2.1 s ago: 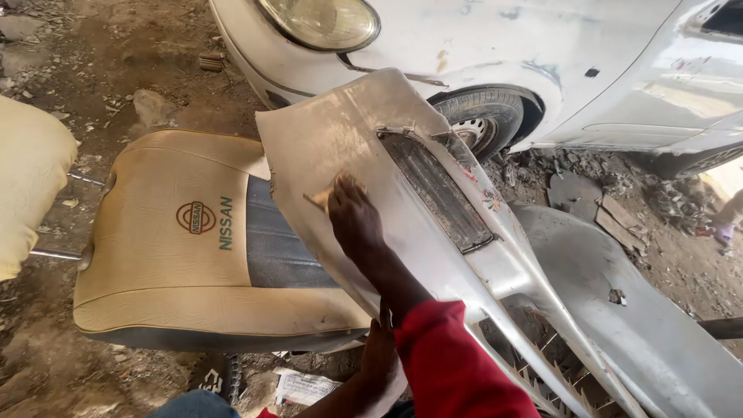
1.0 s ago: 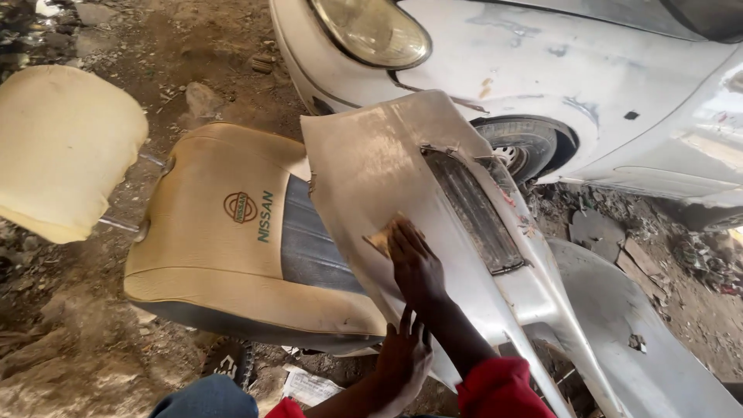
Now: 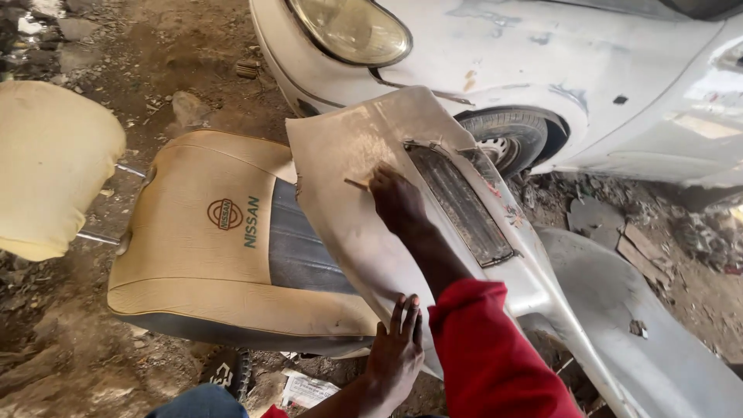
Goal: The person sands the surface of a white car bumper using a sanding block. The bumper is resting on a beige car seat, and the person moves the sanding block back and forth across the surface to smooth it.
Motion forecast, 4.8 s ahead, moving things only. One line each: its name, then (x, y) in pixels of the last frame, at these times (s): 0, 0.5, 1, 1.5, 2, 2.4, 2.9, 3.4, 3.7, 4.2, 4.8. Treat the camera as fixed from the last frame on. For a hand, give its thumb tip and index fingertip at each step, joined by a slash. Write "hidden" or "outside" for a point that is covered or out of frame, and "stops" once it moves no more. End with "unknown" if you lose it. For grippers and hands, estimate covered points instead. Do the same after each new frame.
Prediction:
folded brown sandpaper block: (371, 182) (404, 242) (407, 213) (405, 188) (436, 250) (387, 186) (406, 227) (389, 215) (397, 234) (382, 222) (364, 185)
left hand: (409, 341)/(420, 307) (401, 337)/(418, 305) (416, 342)/(419, 309) (414, 346)/(421, 309) (412, 337)/(420, 308) (417, 349)/(420, 309) (410, 337)/(420, 309) (410, 345)/(419, 310) (414, 344)/(423, 315) (411, 347)/(419, 321) (422, 354)/(437, 319)
right hand: (377, 186)/(376, 193) (421, 256)/(402, 239) (421, 229)/(408, 212) (407, 198)/(399, 188) (452, 273)/(434, 247) (392, 195)/(389, 197) (417, 242)/(404, 223) (395, 227)/(387, 213) (406, 248)/(395, 233) (392, 233)/(380, 215) (368, 195)/(364, 190)

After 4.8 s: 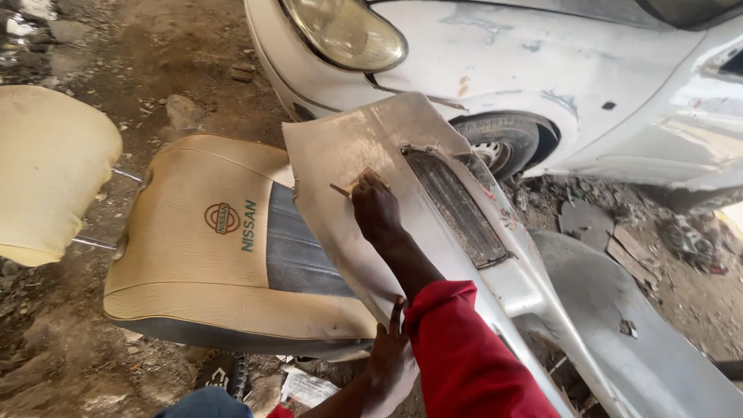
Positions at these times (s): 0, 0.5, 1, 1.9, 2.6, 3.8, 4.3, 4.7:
folded brown sandpaper block: (358, 187) (384, 247) (363, 232) (366, 262) (334, 227) (423, 293) stops
left hand: (416, 354)/(430, 319) (403, 344)/(417, 311) (409, 344)/(415, 321) (426, 346)/(415, 325) (412, 367)/(407, 366) (382, 361)/(408, 325) (410, 298)/(391, 274) (414, 293)/(402, 286)
right hand: (361, 197)/(358, 192) (400, 260)/(383, 246) (380, 243)/(361, 224) (373, 276)/(360, 259) (346, 241)/(330, 226) (431, 296)/(429, 288) (429, 298)/(426, 313) (457, 306)/(437, 321)

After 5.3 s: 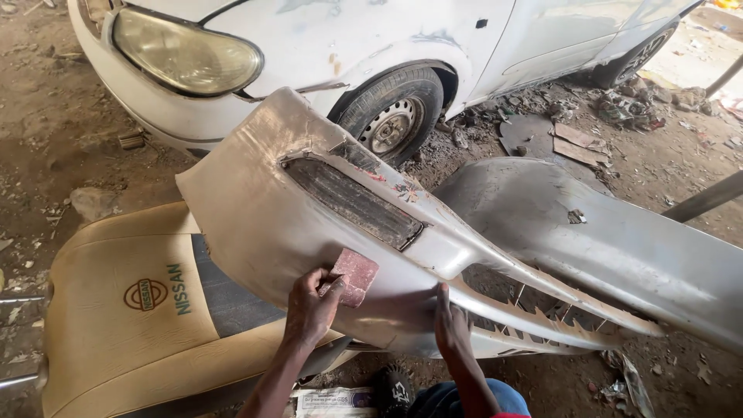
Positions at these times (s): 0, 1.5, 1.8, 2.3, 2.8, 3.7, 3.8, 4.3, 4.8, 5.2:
folded brown sandpaper block: (353, 276) (283, 254) (286, 250) (281, 246) (289, 255) (281, 246) (280, 245) (281, 248) (271, 247) (273, 242)
left hand: (344, 278)/(342, 281) (293, 266)/(290, 247) (303, 261)/(296, 257) (300, 259)/(281, 237) (295, 287)/(287, 246) (308, 266)/(286, 244) (301, 264)/(289, 248) (297, 275)/(283, 240) (275, 270)/(275, 233) (283, 265)/(280, 232)
right hand: (448, 288)/(449, 321) (445, 255)/(421, 292) (447, 254)/(424, 295) (448, 255)/(421, 294) (446, 252)/(425, 299) (445, 247)/(433, 277) (446, 248)/(435, 276) (445, 249)/(432, 277) (446, 249)/(437, 276) (449, 250)/(439, 277)

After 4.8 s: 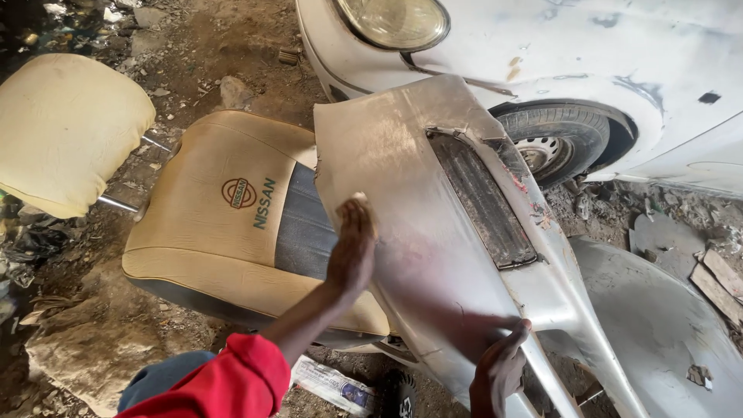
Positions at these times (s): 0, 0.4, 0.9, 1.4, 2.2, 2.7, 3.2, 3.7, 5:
folded brown sandpaper block: (355, 214) (360, 210) (350, 202) (355, 207) (342, 197) (369, 213) (369, 211) (376, 205) (373, 232)
left hand: (347, 236)/(366, 203) (356, 235)/(372, 204) (347, 226)/(357, 198) (349, 235)/(366, 201) (330, 208)/(337, 198) (375, 239)/(374, 211) (359, 247)/(377, 222) (382, 225)/(383, 203) (378, 256)/(380, 223)
right hand: (532, 322)/(497, 338) (533, 324)/(498, 341) (531, 323)/(496, 344) (532, 323)/(494, 340) (529, 322)/(495, 340) (530, 324)/(479, 336) (532, 327)/(472, 338) (531, 327)/(475, 333) (522, 325)/(468, 341)

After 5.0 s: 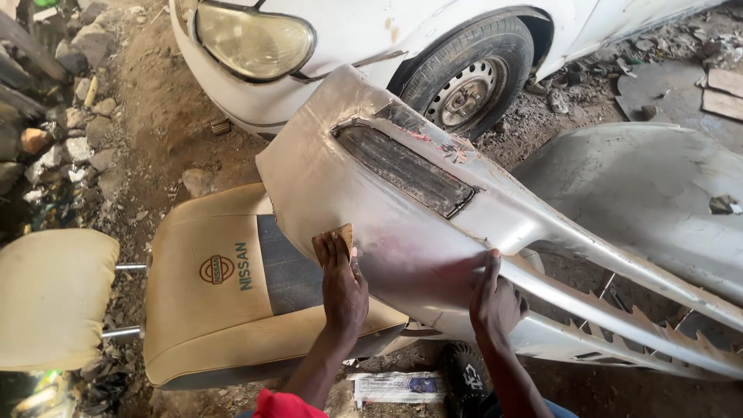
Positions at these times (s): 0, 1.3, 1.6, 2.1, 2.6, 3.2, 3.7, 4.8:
folded brown sandpaper block: (333, 243) (322, 244) (304, 228) (302, 228) (302, 238) (304, 232) (314, 232) (303, 224)
left hand: (349, 261)/(335, 233) (340, 249)/(324, 237) (315, 230)/(304, 225) (311, 232)/(302, 224) (314, 240)/(298, 220) (317, 234)/(306, 221) (329, 239)/(316, 224) (316, 226)/(305, 212)

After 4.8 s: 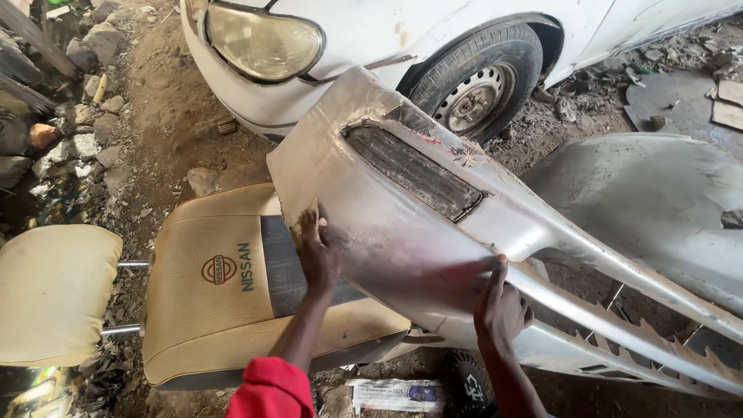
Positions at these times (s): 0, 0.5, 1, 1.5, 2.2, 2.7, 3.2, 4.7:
folded brown sandpaper block: (308, 223) (314, 221) (318, 222) (324, 228) (308, 225) (314, 223) (331, 233) (332, 238)
left hand: (320, 226)/(310, 211) (327, 222)/(321, 202) (333, 235)/(327, 207) (343, 233)/(336, 210) (321, 222)/(312, 211) (324, 220)/(317, 209) (347, 236)/(336, 219) (350, 244)/(339, 225)
right hand: (509, 259)/(467, 293) (511, 261)/(470, 295) (511, 259)/(472, 290) (514, 261)/(483, 301) (514, 258)/(505, 289) (509, 284)/(520, 254) (505, 257)/(501, 287) (507, 266)/(504, 290)

